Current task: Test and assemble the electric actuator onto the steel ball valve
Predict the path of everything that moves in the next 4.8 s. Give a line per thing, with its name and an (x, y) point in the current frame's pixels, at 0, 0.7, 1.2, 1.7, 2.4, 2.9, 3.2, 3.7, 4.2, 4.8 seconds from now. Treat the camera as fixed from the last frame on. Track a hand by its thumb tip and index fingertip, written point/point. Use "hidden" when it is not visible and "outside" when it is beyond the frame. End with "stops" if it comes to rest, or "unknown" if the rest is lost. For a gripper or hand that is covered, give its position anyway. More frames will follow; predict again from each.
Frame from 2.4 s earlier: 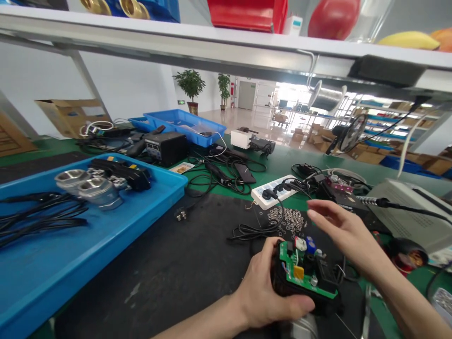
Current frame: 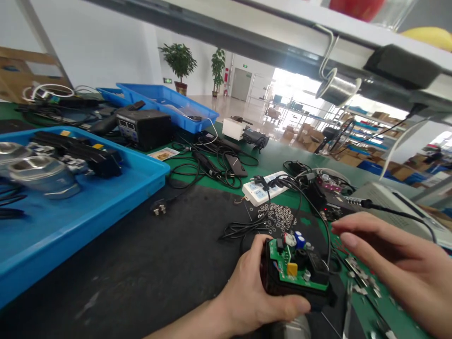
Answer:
black actuator with green circuit board on steel ball valve: (297, 278) (297, 283) (302, 287) (313, 305) (315, 307) (306, 285) (318, 286) (306, 272) (308, 273) (303, 286)
left hand: (312, 316)/(286, 252) (307, 299)/(284, 245) (313, 304)/(289, 246) outside/(297, 260) outside/(299, 260) (307, 278)/(291, 238) (323, 259)/(317, 249) (309, 242)/(304, 238) (321, 238)/(309, 227) (308, 256)/(300, 249)

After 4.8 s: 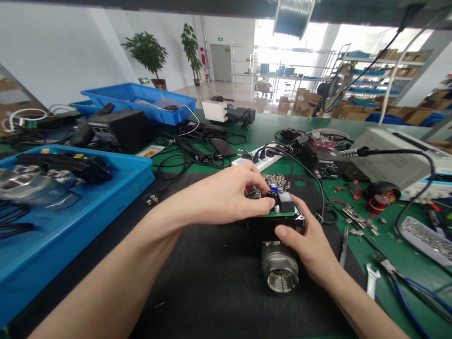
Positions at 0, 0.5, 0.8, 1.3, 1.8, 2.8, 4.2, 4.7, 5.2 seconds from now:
black actuator with green circuit board on steel ball valve: (277, 233) (277, 232) (277, 232) (278, 233) (280, 238) (286, 271) (307, 251) (306, 252) (303, 252)
left hand: (276, 204)/(272, 202) (275, 203)/(272, 209) (276, 204)/(270, 209) (274, 206)/(269, 211) (280, 209)/(271, 214) (278, 260)/(268, 259) (310, 217)/(294, 223) (309, 220)/(297, 228) (303, 226)/(284, 222)
right hand: (274, 226)/(281, 195) (274, 226)/(282, 196) (274, 226)/(282, 196) (273, 229)/(283, 197) (274, 234)/(285, 199) (278, 290)/(288, 219) (309, 245)/(298, 200) (308, 249)/(298, 202) (303, 252)/(296, 203)

